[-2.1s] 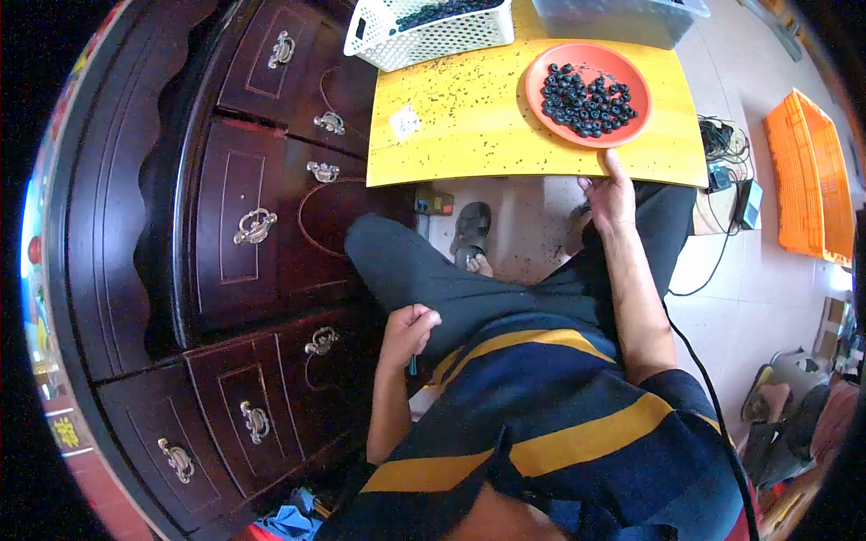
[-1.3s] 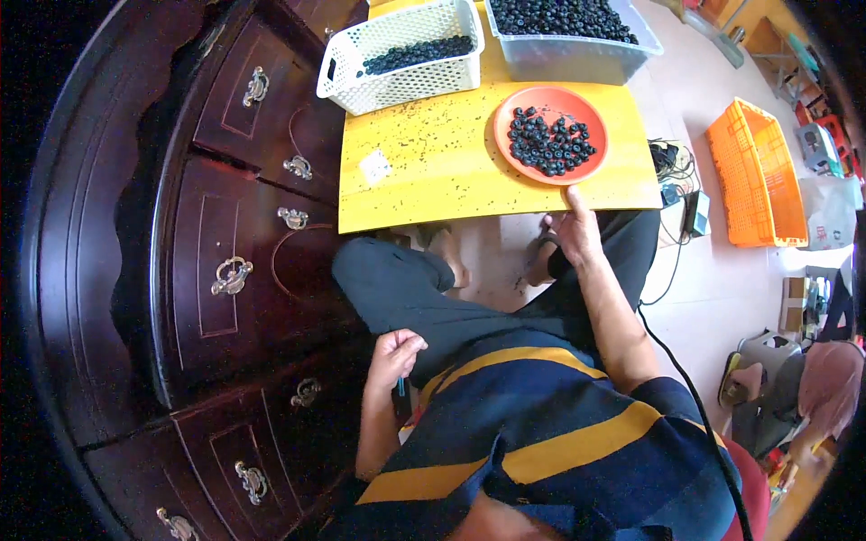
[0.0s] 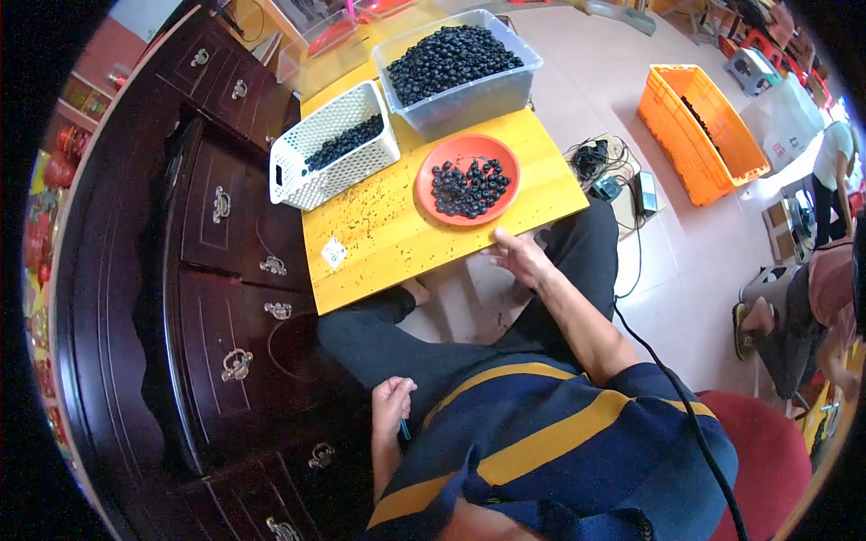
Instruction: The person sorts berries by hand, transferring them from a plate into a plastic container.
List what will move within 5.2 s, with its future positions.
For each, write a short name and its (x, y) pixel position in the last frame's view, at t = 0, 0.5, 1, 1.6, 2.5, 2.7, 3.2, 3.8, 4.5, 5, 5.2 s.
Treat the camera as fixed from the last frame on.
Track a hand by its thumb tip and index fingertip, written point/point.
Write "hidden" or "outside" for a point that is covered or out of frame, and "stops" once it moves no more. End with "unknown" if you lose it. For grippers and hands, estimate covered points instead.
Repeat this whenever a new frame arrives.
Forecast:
round orange-red plate: (468, 180) (468, 180) (468, 180) (468, 180) (468, 180) (468, 180) (473, 181) (490, 185) stops
small teal-handled knife: (405, 427) (403, 435) hidden hidden hidden (404, 400) stops
left hand: (408, 382)/(412, 390) (405, 390)/(409, 397) (415, 390)/(417, 396) (409, 379)/(410, 384) (424, 350)/(424, 360) stops
right hand: (502, 226)/(493, 226) (496, 354)/(488, 351) (488, 363)/(487, 363) (498, 368)/(499, 367) (445, 278)/(449, 283) (436, 207)/(434, 182) (447, 204)/(440, 183) (448, 206)/(451, 178) (450, 196)/(462, 195) (449, 171)/(463, 183) (464, 147)/(469, 169)

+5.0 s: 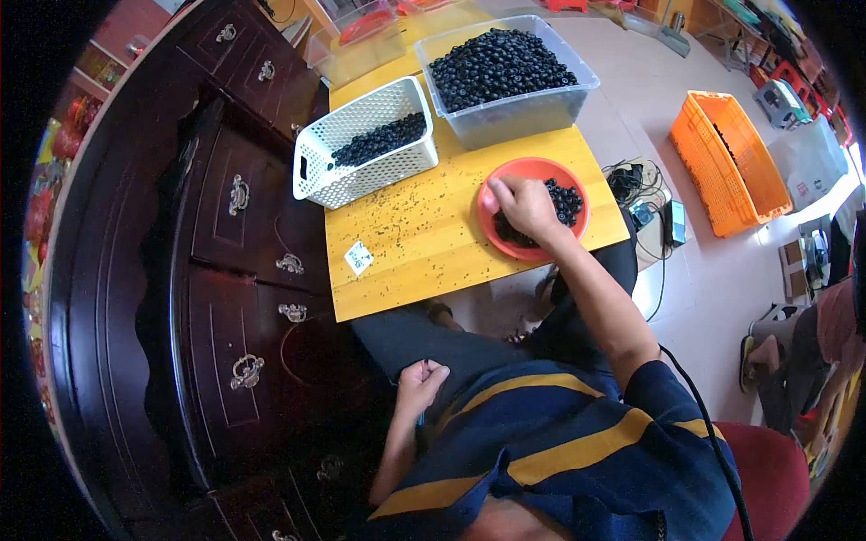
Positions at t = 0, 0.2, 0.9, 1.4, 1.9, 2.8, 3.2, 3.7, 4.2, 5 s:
small teal-handled knife: (419, 418) (420, 418) (421, 419) (421, 417) (425, 416) (453, 352) (452, 349) (447, 346) (447, 341) (450, 325)
handful of black berries: hidden (517, 192) (538, 180) (537, 208) (538, 229) hidden hidden hidden hidden hidden
single black berry: hidden hidden hidden hidden (520, 207) hidden hidden (468, 321) (468, 314) (484, 310)
left hand: (444, 368)/(443, 375) (444, 369)/(443, 375) (445, 370)/(443, 376) (445, 368)/(443, 375) (448, 372)/(447, 372) (485, 343)/(481, 324) (487, 341)/(482, 323) (476, 328)/(466, 317) (475, 321)/(468, 310) (468, 317)/(463, 313)
right hand: (493, 186)/(504, 200) (511, 162)/(513, 187) (551, 155)/(535, 152) (537, 186)/(519, 183) (529, 201)/(511, 197) (479, 333)/(467, 345) (479, 324)/(474, 338) (473, 307)/(478, 330) (474, 305)/(484, 323) (487, 290)/(487, 315)

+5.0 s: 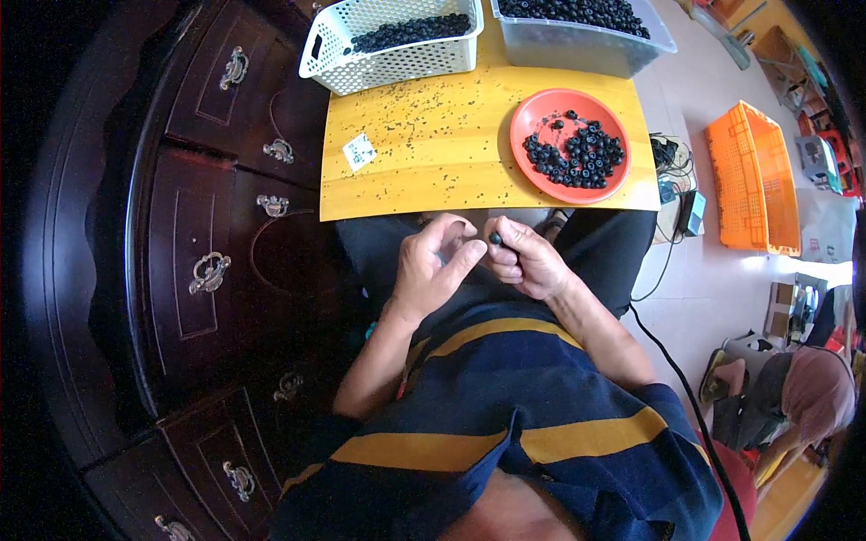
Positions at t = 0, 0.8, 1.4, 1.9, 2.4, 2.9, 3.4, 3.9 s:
small teal-handled knife: (453, 248) (469, 251) (464, 247) (470, 246) (469, 234) (468, 236) (468, 231) (380, 61)
left hand: (476, 243)/(470, 237) (504, 261)/(465, 248) (498, 255)/(461, 248) (499, 250)/(468, 249) (502, 248)/(468, 235) (499, 247)/(467, 239) (492, 236)/(478, 225) (407, 73)/(387, 64)
right hand: (504, 217)/(497, 246) (495, 236)/(479, 251) (489, 231)/(485, 248) (492, 222)/(487, 243) (495, 219)/(488, 238) (490, 224)/(486, 241) (491, 216)/(487, 235) (497, 219)/(483, 231)

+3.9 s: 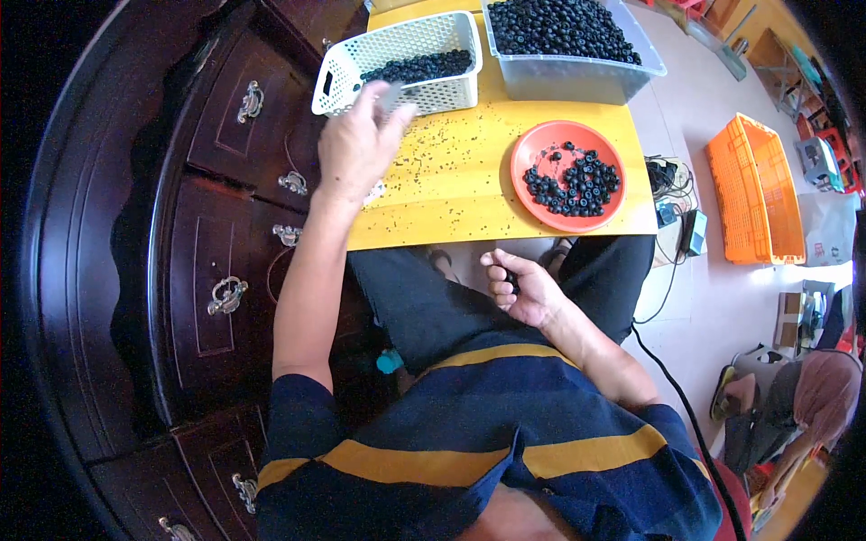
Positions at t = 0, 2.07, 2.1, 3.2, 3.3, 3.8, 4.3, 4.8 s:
small teal-handled knife: (387, 103) (458, 280) (458, 281) (478, 267) (482, 266) (482, 262) (442, 287) (453, 254)
left hand: (412, 115)/(394, 105) (481, 261)/(480, 248) (483, 263)/(480, 251) (507, 280)/(476, 265) (510, 278)/(479, 266) (508, 269)/(477, 264) (477, 258)/(465, 265) (486, 264)/(485, 255)

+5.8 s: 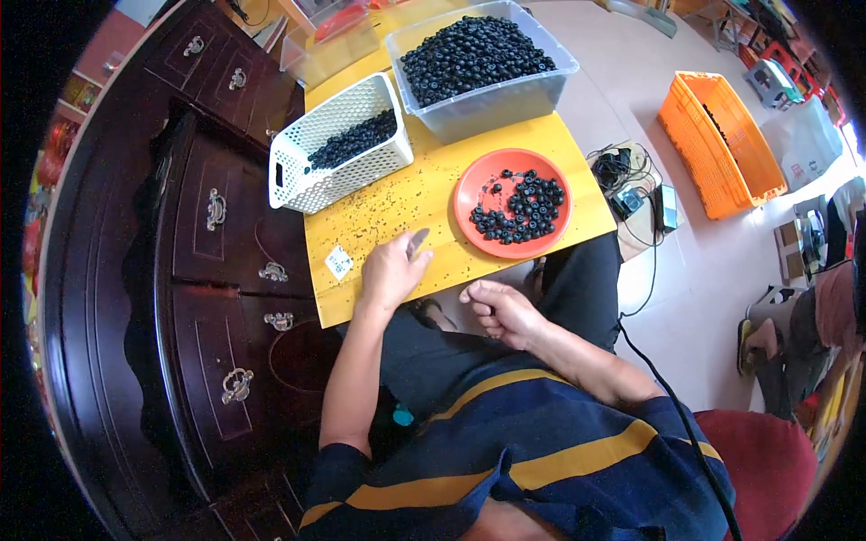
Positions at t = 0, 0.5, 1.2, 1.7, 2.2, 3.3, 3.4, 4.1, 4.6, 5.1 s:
small teal-handled knife: (414, 245) (427, 265) (441, 281) (465, 306) (487, 332) (479, 341) (479, 341) (438, 321) (418, 334) (415, 329)
handful of black berries: hidden hidden hidden hidden hidden (504, 224) (505, 224) (486, 275) (470, 328) (471, 317)
left hand: (430, 252)/(417, 240) (443, 274)/(428, 263) (461, 292)/(450, 282) (484, 315)/(475, 305) (505, 344)/(492, 337) (496, 350)/(480, 352) (496, 351)/(479, 352) (458, 323)/(456, 315) (449, 324)/(451, 309) (443, 313)/(433, 303)
right hand: (475, 288)/(468, 299) (495, 203)/(499, 197) (471, 212)/(485, 182) (472, 209)/(484, 194) (473, 194)/(487, 191) (504, 199)/(486, 198) (504, 199)/(487, 199) (472, 242)/(454, 253) (442, 310)/(418, 317) (449, 291)/(449, 309)

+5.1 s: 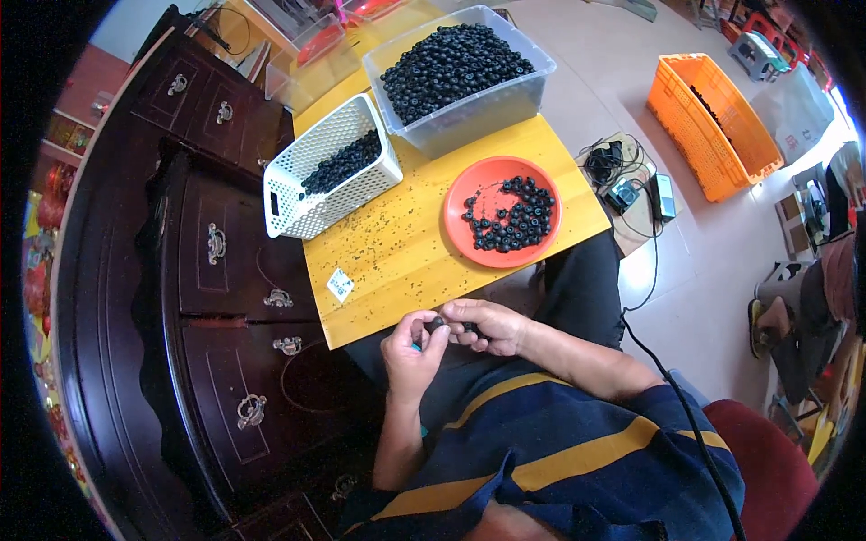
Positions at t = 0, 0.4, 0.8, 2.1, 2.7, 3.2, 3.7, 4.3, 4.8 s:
small teal-handled knife: (417, 345) (419, 350) (418, 346) (439, 341) (445, 339) (440, 338) (436, 336) (439, 333) (436, 329)
single black berry: (438, 322) (442, 328) (444, 316) (460, 336) (457, 335) (457, 335) (455, 331) (453, 324) (451, 318)
left hand: (443, 327)/(433, 318) (451, 334)/(441, 320) (442, 325)/(434, 317) (475, 351)/(442, 332) (474, 350)/(440, 337) (473, 351)/(437, 337) (476, 346)/(436, 331) (474, 340)/(436, 331) (467, 325)/(451, 307)
right hand: (447, 304)/(449, 322) (447, 316)/(447, 336) (451, 306)/(451, 321) (466, 337)/(460, 329) (465, 333)/(461, 332) (464, 335)/(460, 331) (463, 325)/(457, 327) (459, 318)/(461, 325) (459, 305)/(444, 319)

